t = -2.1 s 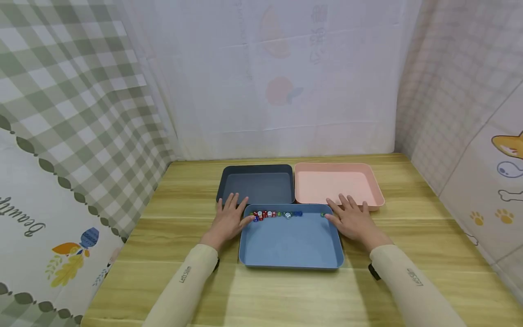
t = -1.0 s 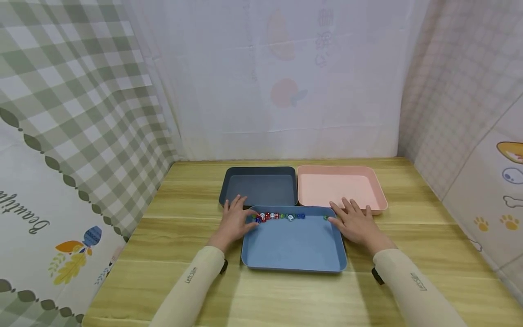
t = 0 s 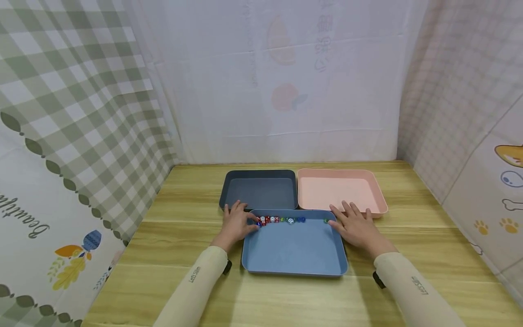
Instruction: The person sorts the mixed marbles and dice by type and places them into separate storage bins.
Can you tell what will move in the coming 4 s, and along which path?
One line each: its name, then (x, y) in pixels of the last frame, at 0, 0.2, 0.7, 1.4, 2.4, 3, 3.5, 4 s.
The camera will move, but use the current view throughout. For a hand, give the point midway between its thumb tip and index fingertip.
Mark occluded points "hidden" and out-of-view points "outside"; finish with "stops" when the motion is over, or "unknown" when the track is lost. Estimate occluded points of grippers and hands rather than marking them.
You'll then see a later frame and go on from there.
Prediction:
blue die: (258, 223) (259, 224) (258, 223) (258, 210) (261, 191) (261, 188) (261, 183) (261, 183)
left hand: (263, 227) (263, 227) (263, 227) (263, 213) (265, 193) (265, 189) stops

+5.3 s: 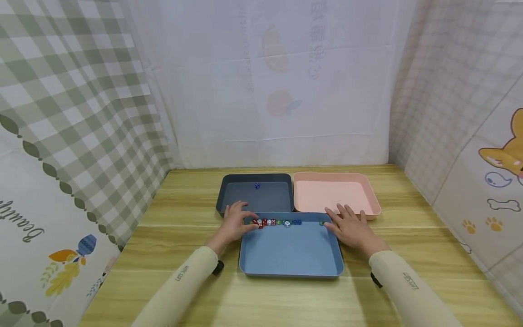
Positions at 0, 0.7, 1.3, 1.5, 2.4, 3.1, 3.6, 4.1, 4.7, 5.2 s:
red die: (261, 227) (261, 227) (261, 227) (261, 227) (262, 226) (260, 220) (259, 213) (257, 204) (255, 195) (254, 192)
left hand: (262, 225) (265, 227) (266, 229) (265, 229) (265, 230) (264, 224) (263, 217) (262, 207) (260, 198) (260, 194)

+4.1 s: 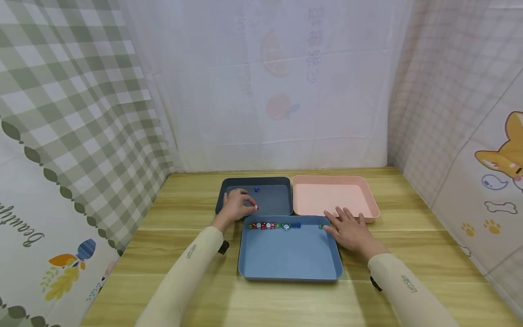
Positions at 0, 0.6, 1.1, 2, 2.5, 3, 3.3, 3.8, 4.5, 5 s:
red die: (256, 207) (254, 198) (253, 195) (250, 188) stops
left hand: (260, 210) (259, 201) (259, 198) (255, 192) (254, 199) unknown

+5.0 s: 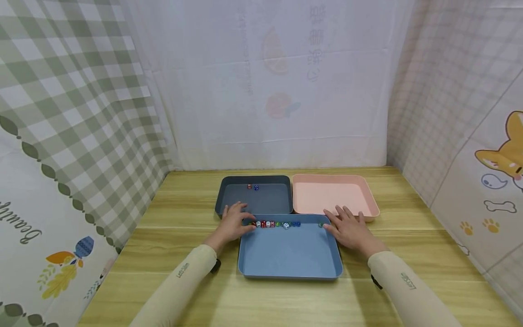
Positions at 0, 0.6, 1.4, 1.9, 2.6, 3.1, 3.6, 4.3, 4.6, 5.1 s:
red die: (254, 223) (254, 223) (255, 226) (256, 225) (255, 220) (256, 214) (255, 210) (257, 205) (257, 202) (257, 198)
left hand: (260, 226) (260, 229) (260, 232) (261, 230) (260, 225) (261, 219) (261, 214) (262, 208) (262, 206) (262, 201)

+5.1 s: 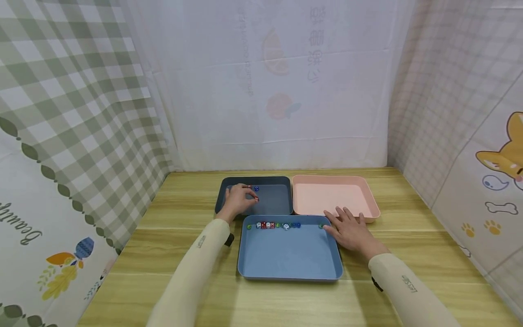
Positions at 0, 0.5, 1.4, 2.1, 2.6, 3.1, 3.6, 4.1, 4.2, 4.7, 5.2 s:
left hand: (262, 202) (261, 200) (260, 197) (257, 197) (260, 200) (262, 204) (263, 212) (262, 223) (262, 224) (262, 225) (263, 229)

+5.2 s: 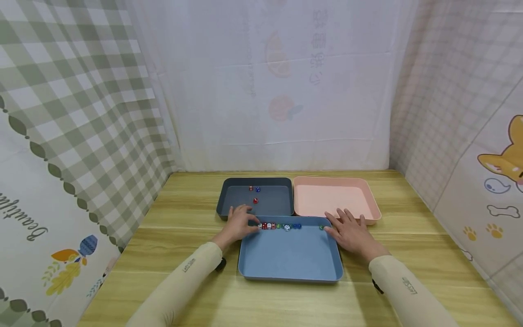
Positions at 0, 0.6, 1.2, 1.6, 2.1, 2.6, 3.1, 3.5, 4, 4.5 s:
white die: (260, 226) (260, 226) (259, 220) (258, 216) (254, 207) (251, 200) (247, 197) (246, 199) stops
left hand: (264, 229) (264, 231) (263, 224) (262, 219) (259, 210) (255, 203) (251, 200) stops

